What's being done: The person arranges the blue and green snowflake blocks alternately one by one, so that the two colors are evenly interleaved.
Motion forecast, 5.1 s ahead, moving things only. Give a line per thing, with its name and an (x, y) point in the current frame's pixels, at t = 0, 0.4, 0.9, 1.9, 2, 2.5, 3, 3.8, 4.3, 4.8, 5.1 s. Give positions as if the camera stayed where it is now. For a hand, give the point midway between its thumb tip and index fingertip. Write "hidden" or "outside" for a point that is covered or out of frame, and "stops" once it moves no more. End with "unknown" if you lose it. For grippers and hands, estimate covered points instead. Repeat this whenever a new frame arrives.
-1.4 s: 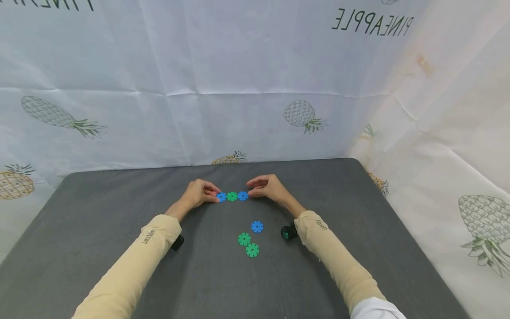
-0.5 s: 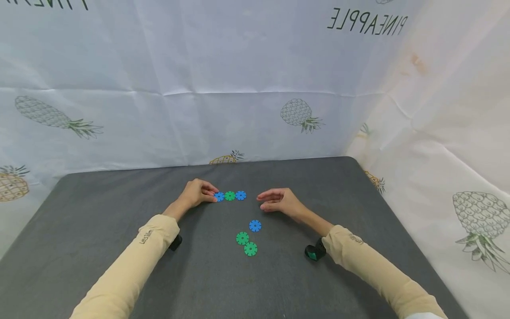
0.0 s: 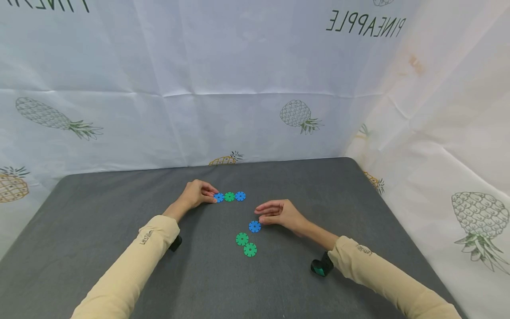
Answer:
green snowflake block: (250, 250) (250, 250) (250, 250) (251, 256) (253, 256) (255, 255) (255, 255) (261, 238) (266, 227) (268, 214) (270, 209)
right hand: (258, 218) (258, 235) (253, 251) (251, 260) (252, 259) (254, 258) (253, 260) (259, 242) (265, 232) (267, 217) (268, 213)

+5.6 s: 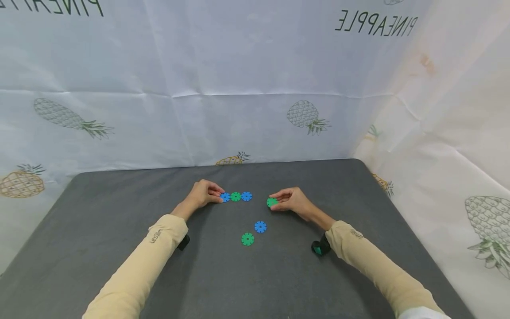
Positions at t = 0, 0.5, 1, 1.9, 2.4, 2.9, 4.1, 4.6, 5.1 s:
green snowflake block: (273, 203) (266, 196) (264, 192) (260, 195) stops
right hand: (271, 205) (265, 199) (262, 195) stops

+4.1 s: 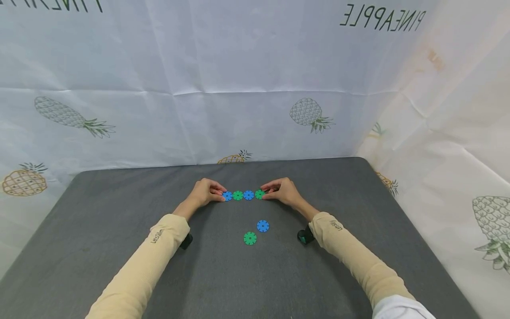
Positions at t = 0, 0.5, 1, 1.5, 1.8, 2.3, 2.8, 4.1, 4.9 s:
right hand: (262, 195) (262, 195) (261, 195) (263, 193) (266, 195) (273, 200) (270, 209) (263, 225) (265, 228)

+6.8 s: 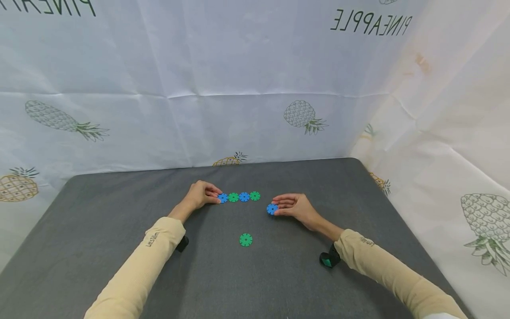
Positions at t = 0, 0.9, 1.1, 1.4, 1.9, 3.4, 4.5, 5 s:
blue snowflake block: (273, 209) (269, 200) (269, 198) (268, 197) stops
right hand: (275, 208) (272, 199) (272, 197) stops

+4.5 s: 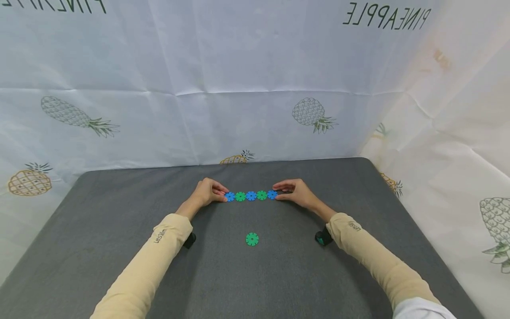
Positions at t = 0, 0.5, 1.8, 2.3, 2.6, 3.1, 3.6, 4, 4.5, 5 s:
right hand: (275, 194) (275, 194) (282, 202) (276, 221) (267, 230) (254, 232) (252, 237) (250, 238) stops

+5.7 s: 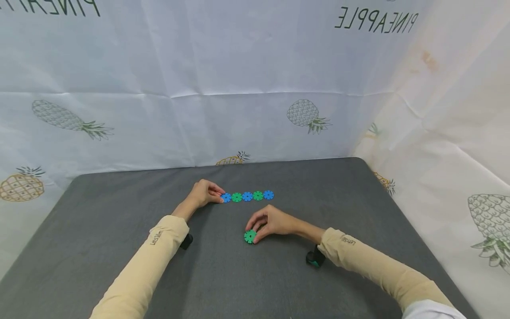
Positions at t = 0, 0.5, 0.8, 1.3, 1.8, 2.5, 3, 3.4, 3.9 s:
green snowflake block: (250, 237) (253, 236) (253, 238) (252, 241) (262, 240) (268, 231) (276, 216) (277, 209) (278, 202)
right hand: (250, 239) (253, 237) (252, 239) (253, 244) (261, 243) (268, 232) (277, 218) (279, 211) (280, 203)

